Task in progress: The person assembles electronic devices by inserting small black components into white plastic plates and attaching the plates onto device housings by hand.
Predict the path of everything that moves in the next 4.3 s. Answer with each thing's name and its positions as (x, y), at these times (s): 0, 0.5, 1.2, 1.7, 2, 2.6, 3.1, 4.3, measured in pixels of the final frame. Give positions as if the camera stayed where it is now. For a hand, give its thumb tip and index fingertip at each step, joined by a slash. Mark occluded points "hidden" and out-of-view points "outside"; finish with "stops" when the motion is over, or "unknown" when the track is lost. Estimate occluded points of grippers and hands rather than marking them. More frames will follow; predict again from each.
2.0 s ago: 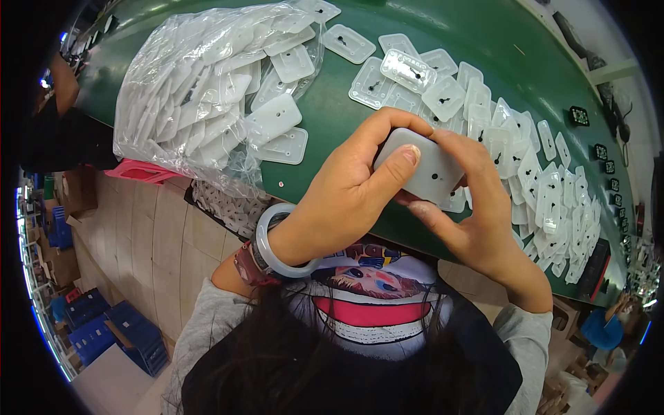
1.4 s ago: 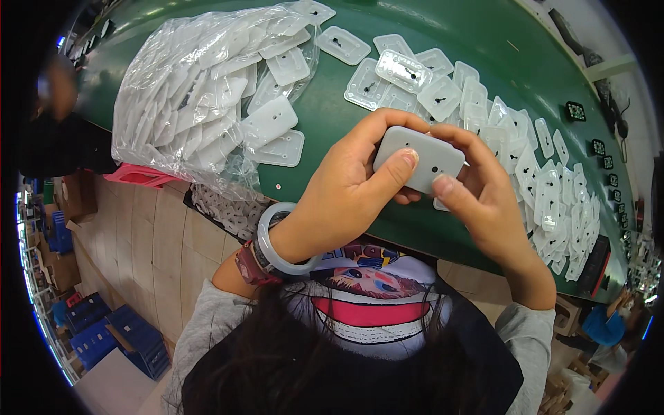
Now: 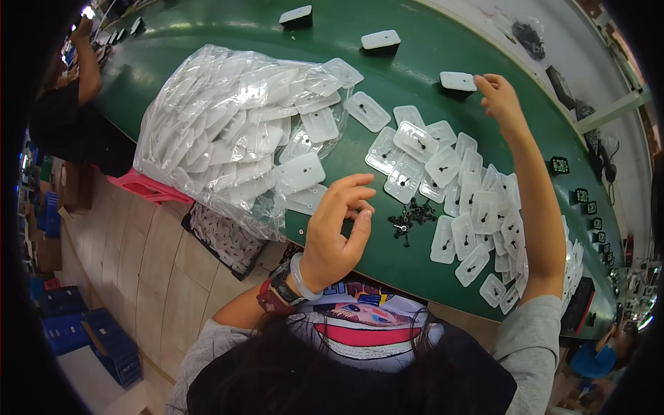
white plastic plate: (320, 124) (320, 124) (334, 148) (347, 186) (344, 187) (423, 195) (433, 215) (429, 229)
small black component: hidden hidden hidden (447, 202) (468, 206) (460, 220) (437, 220) (433, 232)
left hand: (366, 216)/(370, 189) (312, 140)/(338, 127) (307, 139)/(330, 126) (328, 180)/(360, 164) (327, 175)/(358, 165) (417, 185)/(431, 163) (429, 222)/(437, 168) (433, 269)/(437, 184)
right hand: (476, 78)/(477, 81) (478, 220)/(477, 202) (442, 212)/(441, 208) (451, 210)/(451, 207) (472, 220)/(473, 216) (460, 236)/(464, 228) (442, 235)/(444, 226) (442, 253)/(438, 238)

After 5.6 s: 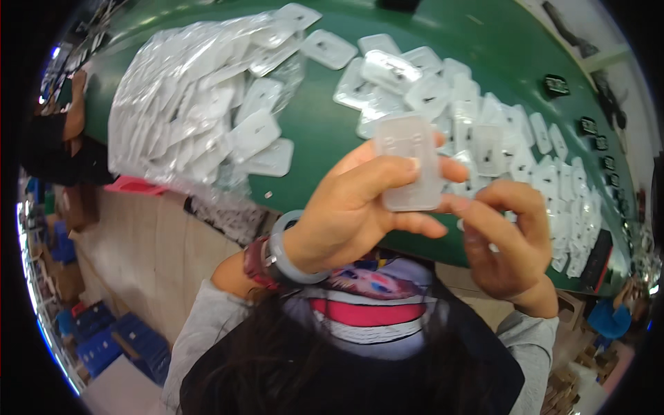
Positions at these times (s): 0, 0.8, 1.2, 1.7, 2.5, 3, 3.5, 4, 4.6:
white plastic plate: (408, 163) (369, 154) (346, 140) (422, 126) (406, 150) (396, 160) (396, 156) (397, 174) (393, 164)
small black component: hidden (359, 168) (351, 155) (443, 137) (426, 159) (424, 167) (420, 164) (418, 185) hidden
black device housing: (555, 84) (545, 78) (528, 77) (434, 92) (412, 129) (382, 145) (390, 140) (392, 151) (390, 140)
left hand: (403, 169)/(425, 137) (336, 128)/(398, 123) (318, 108)/(382, 109) (394, 142)/(400, 139) (401, 139)/(397, 98) (409, 159)/(404, 109) (400, 155)/(397, 103) (405, 187)/(401, 116) (403, 182)/(397, 114)
right hand: (460, 221)/(446, 206) (551, 93)/(545, 67) (531, 101)/(533, 67) (446, 140)/(446, 83) (421, 180)/(418, 112) (413, 192)/(414, 125) (421, 193)/(433, 111) (420, 203)/(414, 126) (411, 186)/(406, 121)

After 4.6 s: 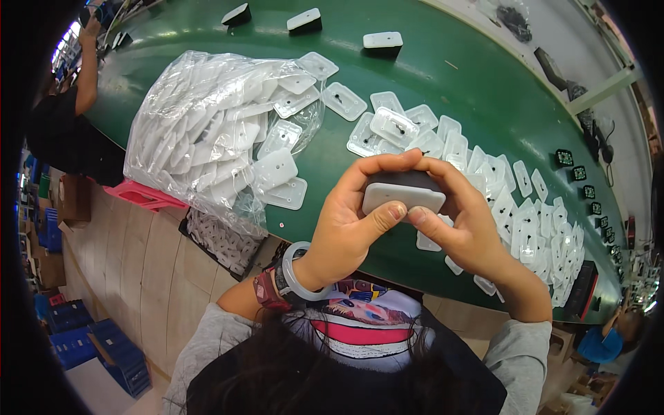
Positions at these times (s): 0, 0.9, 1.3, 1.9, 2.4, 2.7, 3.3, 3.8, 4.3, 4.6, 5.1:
white plastic plate: (404, 199) (449, 74) (447, 66) (431, 72) stops
black device housing: (405, 181) (450, 78) (445, 78) (428, 83) stops
white plastic plate: (274, 169) (274, 169) (274, 169) (274, 169) (291, 156) (303, 111) (378, 183) (410, 216) stops
small black component: hidden hidden hidden hidden hidden hidden hidden (442, 223) (424, 217) stops
left hand: (408, 215)/(408, 161) (376, 204)/(367, 160) (369, 218)/(376, 195) (344, 228)/(358, 217) (290, 171)/(290, 135) (318, 148)/(303, 100) (377, 198)/(390, 162) (394, 218)/(399, 195) (401, 216)/(404, 195) (394, 208)/(397, 189) (396, 224)/(396, 196)
right hand: (413, 219)/(413, 166) (460, 86)/(459, 67) (454, 70)/(460, 80) (393, 134)/(385, 117) (456, 188)/(454, 171) (432, 236)/(428, 224) (403, 241)/(404, 233) (445, 232)/(444, 230) (430, 229)/(429, 227) (433, 223)/(440, 201) (418, 221)/(420, 217)

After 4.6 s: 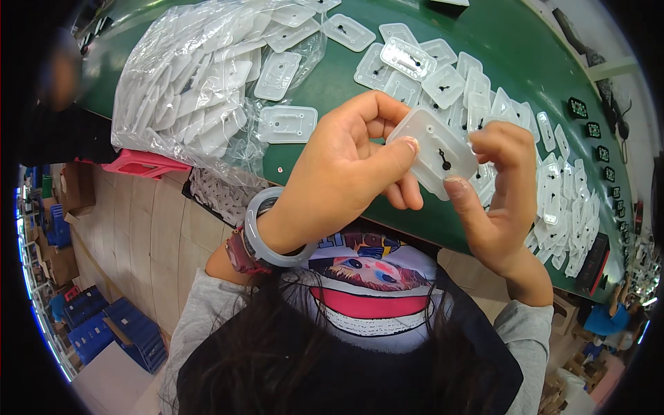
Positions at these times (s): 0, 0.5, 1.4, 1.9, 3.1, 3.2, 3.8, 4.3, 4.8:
white plastic plate: (433, 154) (434, 154) (441, 161) (426, 127) (447, 153) (446, 153) (431, 164) (415, 145) (420, 155)
small black component: (444, 161) (444, 156) (451, 167) (419, 133) (461, 158) (460, 159) (451, 171) (435, 155) (437, 166)
black device housing: (578, 108) (578, 108) (578, 108) (578, 108) (484, 165) (484, 165) (434, 155) (418, 126) (418, 126)
left hand: (413, 148)/(414, 127) (416, 168)/(415, 133) (420, 163)/(417, 139) (386, 140)/(378, 126) (408, 151)/(441, 154) (407, 151)/(440, 154) (435, 174)/(432, 97) (418, 161)/(418, 91) (426, 178)/(425, 85)
right hand: (458, 169)/(468, 142) (441, 166)/(442, 162) (450, 171)/(447, 172) (577, 98)/(575, 65) (448, 189)/(446, 138) (447, 189)/(445, 139) (433, 183)/(429, 128) (435, 188)/(439, 113) (451, 180)/(450, 117)

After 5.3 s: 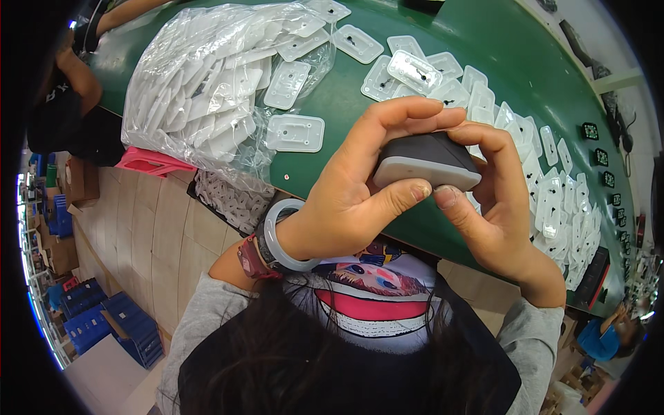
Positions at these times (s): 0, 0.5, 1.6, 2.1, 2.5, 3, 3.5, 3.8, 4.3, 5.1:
white plastic plate: (427, 175) (417, 153) (467, 14) stops
black device housing: (425, 149) (417, 127) (465, 26) stops
white plastic plate: (286, 85) (286, 85) (286, 85) (340, 99) (349, 95) (349, 93) (350, 108) (360, 125) (391, 123) (413, 157)
left hand: (430, 193)/(441, 108) (412, 167)/(403, 92) (330, 134)/(338, 114) (341, 112)/(334, 82) (348, 115)/(346, 85) (348, 103)/(353, 75) (368, 125)/(360, 80) (383, 130)/(385, 82) (385, 147)/(398, 116) (402, 168)/(425, 149)
right hand: (442, 195)/(452, 135) (442, 161)/(449, 104) (488, 82)/(486, 62) (475, 163)/(473, 148) (447, 167)/(445, 159) (442, 150)/(440, 145) (450, 153)/(448, 148) (447, 171)/(444, 165) (443, 165)/(437, 155) (462, 167)/(460, 155)

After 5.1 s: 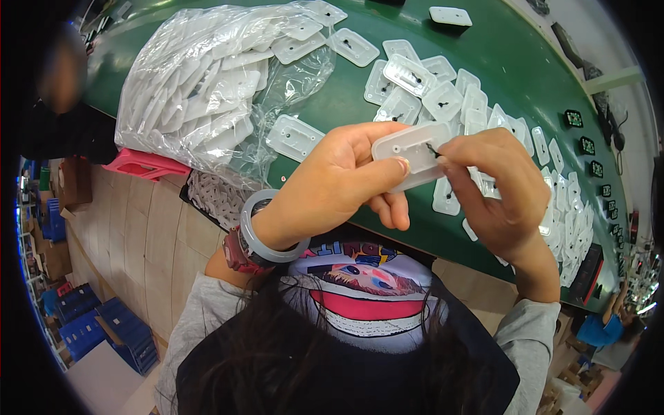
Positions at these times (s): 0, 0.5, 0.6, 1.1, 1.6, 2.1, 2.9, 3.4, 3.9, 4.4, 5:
white plastic plate: (413, 156) (420, 170) (422, 172) (417, 170) (418, 170) (416, 165) (421, 165) (421, 167) (427, 170) stops
small black component: (433, 150) (436, 167) (435, 169) (431, 167) (430, 172) (427, 172) (427, 165) (430, 167) (434, 168) (435, 165) hidden
left hand: (402, 167)/(423, 149) (403, 180)/(429, 168) (406, 182)/(429, 164) (402, 178)/(427, 160) (402, 178)/(421, 164) (412, 174)/(418, 162) (414, 193)/(417, 155) (412, 192)/(414, 157) unknown
right hand: (459, 166)/(458, 154) (451, 177)/(451, 175) (449, 180)/(450, 179) (442, 171)/(456, 148) (435, 188)/(444, 165) (432, 190)/(439, 171) (434, 173)/(429, 168) (438, 176)/(433, 157) (434, 180)/(429, 155) (436, 179)/(430, 162) (436, 188)/(436, 178)

